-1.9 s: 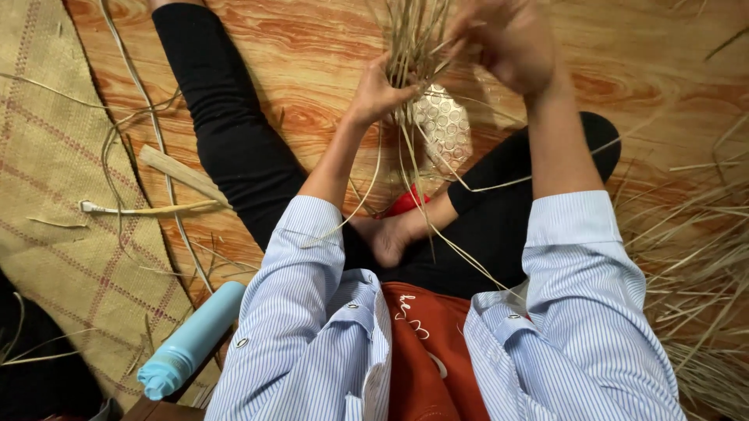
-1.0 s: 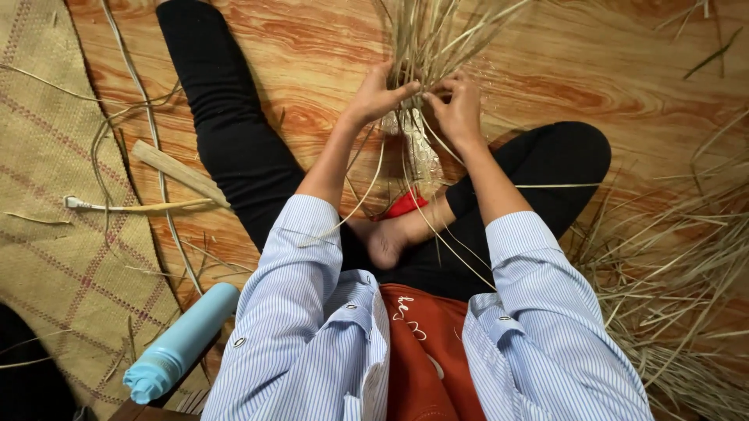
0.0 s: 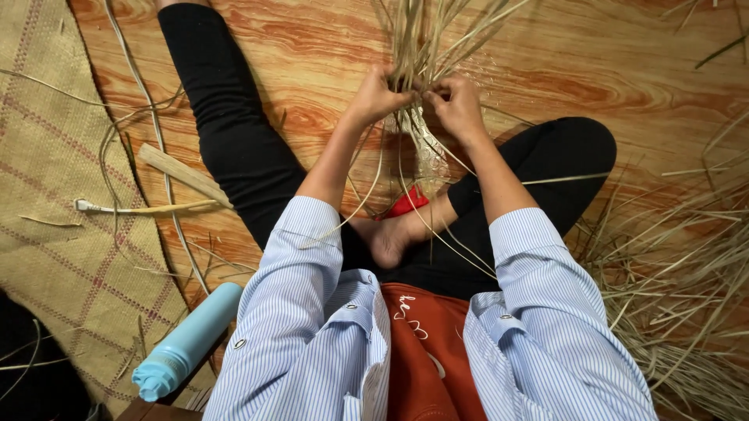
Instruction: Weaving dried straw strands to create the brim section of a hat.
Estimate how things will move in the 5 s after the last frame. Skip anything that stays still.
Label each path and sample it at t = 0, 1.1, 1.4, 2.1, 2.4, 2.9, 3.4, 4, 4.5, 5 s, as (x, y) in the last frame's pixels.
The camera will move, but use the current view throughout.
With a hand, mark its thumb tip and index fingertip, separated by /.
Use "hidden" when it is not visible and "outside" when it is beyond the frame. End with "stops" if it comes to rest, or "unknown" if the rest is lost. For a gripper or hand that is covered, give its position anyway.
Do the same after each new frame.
left hand: (418, 96)/(420, 89) (417, 97)/(420, 84) (417, 94)/(420, 81) (415, 104)/(418, 83) (414, 107)/(419, 85) (410, 110)/(419, 98) (420, 117)/(422, 101) (421, 97)/(427, 82) (420, 90)/(417, 83) (418, 96)/(417, 91)
right hand: (429, 97)/(430, 96) (422, 105)/(422, 99) (418, 102)/(412, 96) (424, 97)/(425, 93) (423, 100)/(431, 99) (412, 123)/(419, 85) (440, 14)/(438, 30) (437, 83)/(433, 96) (430, 91)/(431, 98) (425, 104)/(430, 92)

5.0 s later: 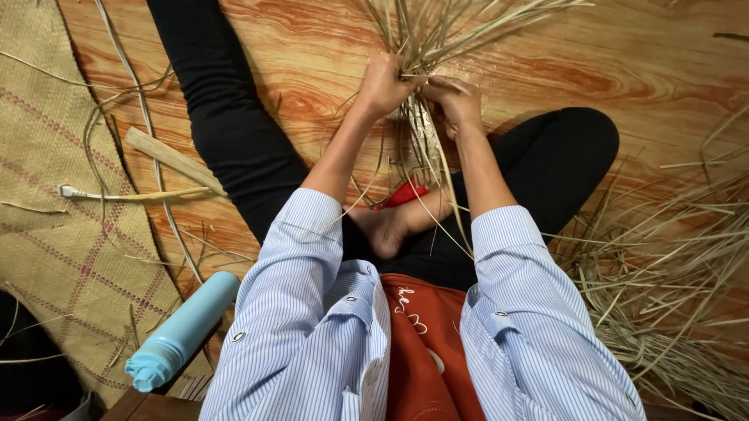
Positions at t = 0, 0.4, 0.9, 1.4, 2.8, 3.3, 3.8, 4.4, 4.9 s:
left hand: (419, 82)/(418, 76) (420, 85)/(418, 78) (420, 81)/(418, 79) (420, 85)/(415, 85) (422, 86)/(410, 90) (412, 89)/(412, 92) (423, 85)/(422, 85) (417, 96)/(416, 86) (421, 100)/(414, 84)
right hand: (427, 90)/(432, 78) (431, 87)/(430, 84) (432, 84)/(433, 80) (419, 94)/(433, 85) (428, 81)/(424, 87) (418, 95)/(427, 96) (431, 93)/(438, 94) stops

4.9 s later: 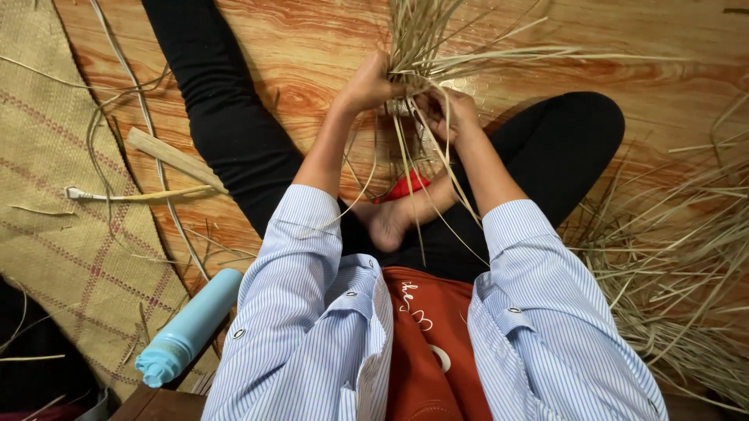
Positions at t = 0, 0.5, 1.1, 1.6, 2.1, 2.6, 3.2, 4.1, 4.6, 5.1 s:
left hand: (415, 94)/(407, 77) (411, 83)/(406, 72) (408, 87)/(404, 71) (407, 88)/(401, 70) (404, 93)/(405, 82) (401, 96)/(409, 60) (401, 97)/(406, 69) (392, 98)/(398, 49) (413, 102)/(404, 58) (401, 97)/(403, 56)
right hand: (433, 88)/(429, 91) (431, 88)/(430, 84) (421, 92)/(422, 89) (580, 58)/(555, 66) (423, 105)/(413, 97) (408, 88)/(413, 89) (417, 101)/(415, 89) (410, 113)/(404, 107) (423, 109)/(402, 107) (404, 112)/(402, 102)

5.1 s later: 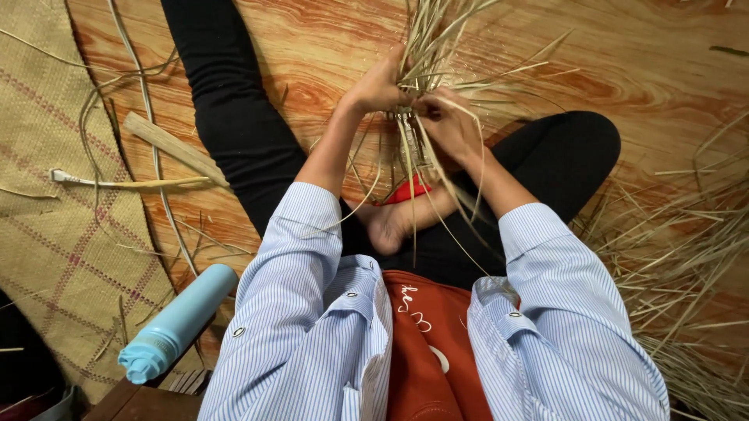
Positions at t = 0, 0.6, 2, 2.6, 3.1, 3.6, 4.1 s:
left hand: (414, 101)/(419, 61) (411, 99)/(410, 25) (416, 103)/(420, 32) (409, 104)/(409, 20) (414, 104)/(413, 21) (409, 102)/(413, 24) (418, 98)/(420, 20)
right hand: (416, 115)/(415, 106) (423, 106)/(418, 99) (429, 104)/(428, 96) (424, 103)/(424, 99) (423, 100)/(429, 100) (421, 118)/(423, 117) (425, 111)/(440, 99)

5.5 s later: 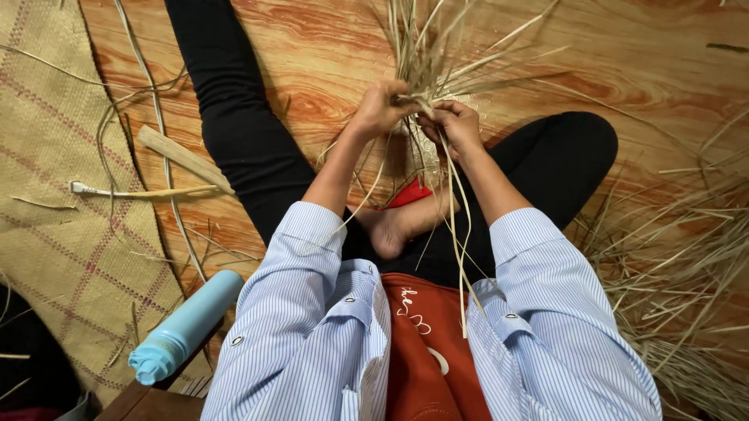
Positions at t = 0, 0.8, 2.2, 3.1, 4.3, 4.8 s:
left hand: (419, 108)/(421, 103) (429, 107)/(429, 98) (418, 111)/(417, 109) (413, 105)/(412, 101) (407, 109)/(406, 95) (420, 107)/(406, 94)
right hand: (434, 114)/(435, 108) (428, 114)/(429, 107) (425, 119)/(425, 111) (424, 103)/(430, 106) (424, 116)/(424, 108) (418, 110)/(426, 116)

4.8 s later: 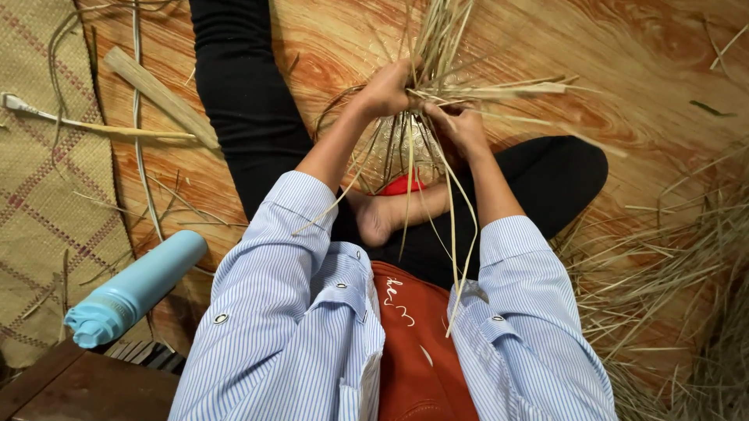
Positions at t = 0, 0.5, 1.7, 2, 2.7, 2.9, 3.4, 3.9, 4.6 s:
left hand: (434, 106)/(422, 88) (420, 100)/(432, 65) (415, 119)/(430, 105) (418, 118)/(425, 104) (427, 97)/(428, 104) (433, 98)/(429, 108) (419, 105)/(423, 100) (401, 113)/(412, 111) (415, 112)/(423, 100)
right hand: (429, 108)/(432, 115) (432, 108)/(434, 105) (432, 112)/(431, 106) (429, 109)/(436, 110) (434, 108)/(448, 103) (431, 105)/(447, 105) (430, 111)/(430, 104) stops

